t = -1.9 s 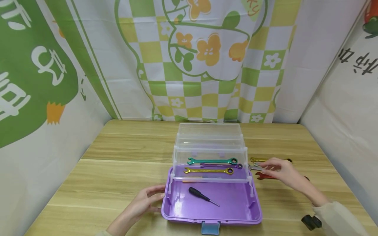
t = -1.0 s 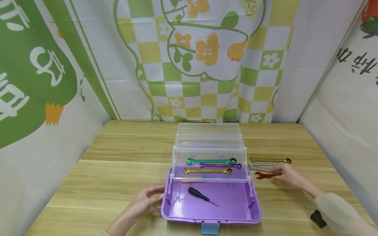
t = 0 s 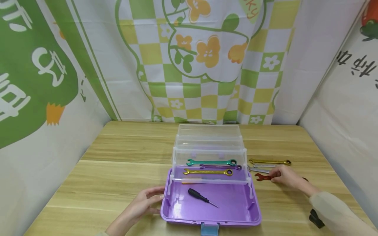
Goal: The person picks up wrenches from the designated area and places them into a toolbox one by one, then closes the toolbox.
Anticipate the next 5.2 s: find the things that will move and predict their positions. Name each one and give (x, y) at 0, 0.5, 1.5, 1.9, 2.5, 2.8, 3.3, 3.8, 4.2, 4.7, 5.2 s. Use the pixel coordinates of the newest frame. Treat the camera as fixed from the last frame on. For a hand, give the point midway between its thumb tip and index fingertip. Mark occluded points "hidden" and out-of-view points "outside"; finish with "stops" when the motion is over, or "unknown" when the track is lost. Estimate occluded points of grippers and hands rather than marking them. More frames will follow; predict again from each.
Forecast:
red ratchet wrench: (275, 178) (275, 179) (274, 172) (269, 165) (247, 161) (236, 161) (220, 162) (218, 168) (216, 173) (217, 177) (216, 177)
right hand: (262, 177) (262, 178) (263, 172) (258, 165) (237, 161) (226, 161) (210, 162) (201, 167) (200, 171) (199, 175) (199, 175)

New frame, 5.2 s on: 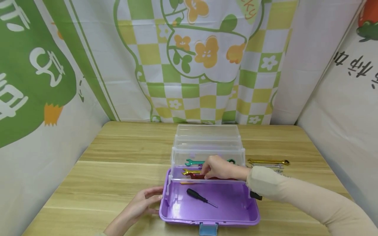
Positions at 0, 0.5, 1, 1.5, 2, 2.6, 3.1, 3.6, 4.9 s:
right hand: (197, 175) (198, 175) (200, 171) (212, 163) (229, 157) (246, 159) (252, 166) (253, 170) (254, 171)

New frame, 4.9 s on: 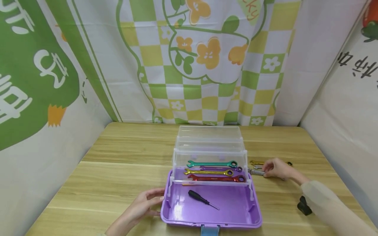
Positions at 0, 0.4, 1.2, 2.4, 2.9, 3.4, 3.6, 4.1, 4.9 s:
larger silver open-end wrench: (266, 174) (266, 173) (267, 160) (262, 137) (245, 135) (231, 137) (226, 137) (216, 142) (213, 148)
right hand: (256, 172) (257, 172) (261, 160) (255, 138) (239, 134) (224, 135) (219, 135) (209, 140) (204, 146)

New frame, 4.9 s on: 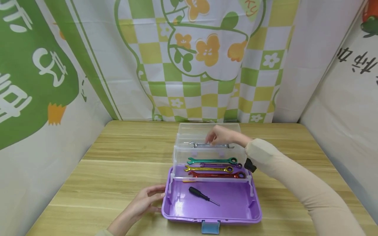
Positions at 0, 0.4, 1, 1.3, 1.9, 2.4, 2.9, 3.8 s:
right hand: (203, 143) (203, 144) (202, 145) (202, 145) (205, 139) (226, 133) (250, 141) (259, 160)

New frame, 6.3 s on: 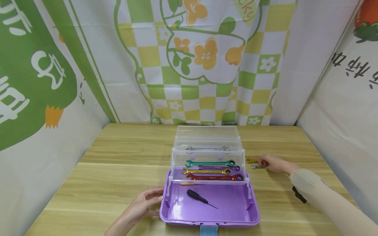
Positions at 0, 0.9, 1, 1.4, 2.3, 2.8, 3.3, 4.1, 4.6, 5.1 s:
small silver open-end wrench: (265, 167) (267, 168) (267, 168) (266, 167) (262, 139) (248, 132) (230, 133) (215, 140) (212, 142) (208, 143)
right hand: (257, 165) (258, 167) (257, 167) (257, 165) (254, 138) (239, 132) (223, 132) (206, 138) (202, 141) (199, 142)

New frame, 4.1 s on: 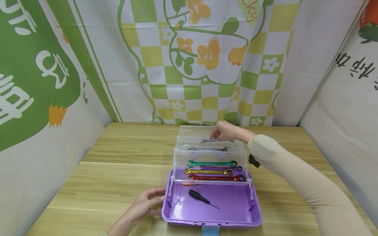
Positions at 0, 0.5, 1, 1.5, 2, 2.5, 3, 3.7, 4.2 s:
small silver open-end wrench: (217, 140) (214, 142) (210, 143) stops
right hand: (208, 138) (204, 141) (201, 142) (199, 142) (199, 143) (199, 144) (201, 140) (217, 134) (236, 133)

